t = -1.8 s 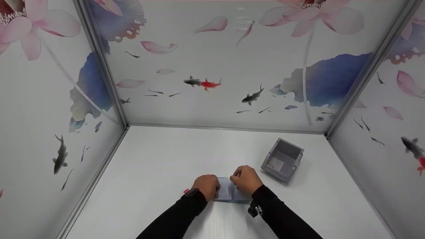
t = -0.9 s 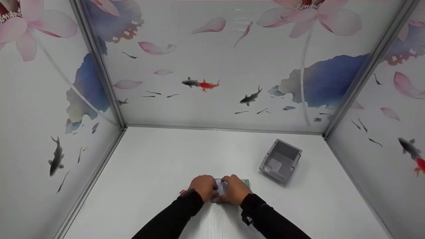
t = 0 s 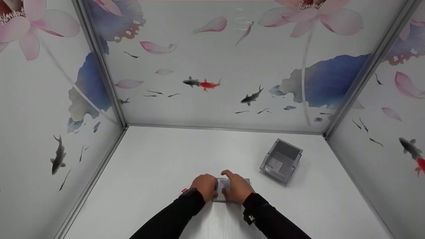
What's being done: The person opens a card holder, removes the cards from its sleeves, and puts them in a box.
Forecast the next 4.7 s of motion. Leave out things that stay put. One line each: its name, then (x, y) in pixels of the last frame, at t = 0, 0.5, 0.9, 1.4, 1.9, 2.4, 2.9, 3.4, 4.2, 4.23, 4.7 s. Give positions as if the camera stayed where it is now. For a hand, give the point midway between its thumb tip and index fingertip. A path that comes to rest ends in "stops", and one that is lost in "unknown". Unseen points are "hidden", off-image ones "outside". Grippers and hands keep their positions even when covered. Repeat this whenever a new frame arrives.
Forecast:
white card with pink print: (221, 189) (221, 189) (221, 189) (223, 190) (224, 190) (224, 190) (226, 189) (238, 184) (276, 160) stops
right hand: (226, 183) (239, 185) (241, 185) (233, 188) (232, 190) (232, 190) (235, 188) (246, 181) (282, 158) (283, 157) (286, 152)

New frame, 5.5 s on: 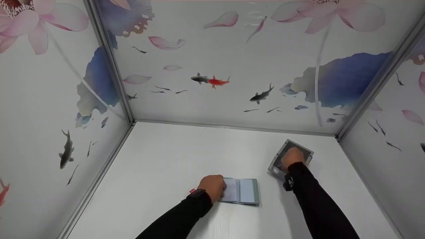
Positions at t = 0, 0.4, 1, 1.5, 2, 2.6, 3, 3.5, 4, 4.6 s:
right hand: (287, 161) (286, 162) (286, 165) (287, 162) (278, 159) (249, 170) (238, 184) (230, 190) (231, 186) (241, 178)

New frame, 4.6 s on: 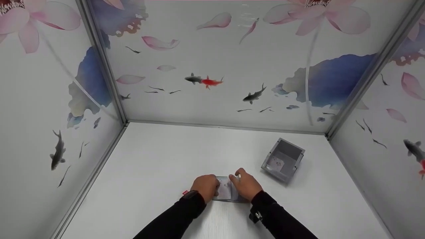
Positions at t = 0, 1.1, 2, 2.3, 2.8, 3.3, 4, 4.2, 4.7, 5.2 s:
white card with pink print: (224, 189) (224, 188) (225, 189) (233, 186) (247, 176) (267, 161) (282, 155) (279, 157) hidden hidden
right hand: (235, 177) (235, 185) (233, 188) (240, 185) (254, 174) (273, 160) (287, 155) (284, 156) (279, 157) (279, 158)

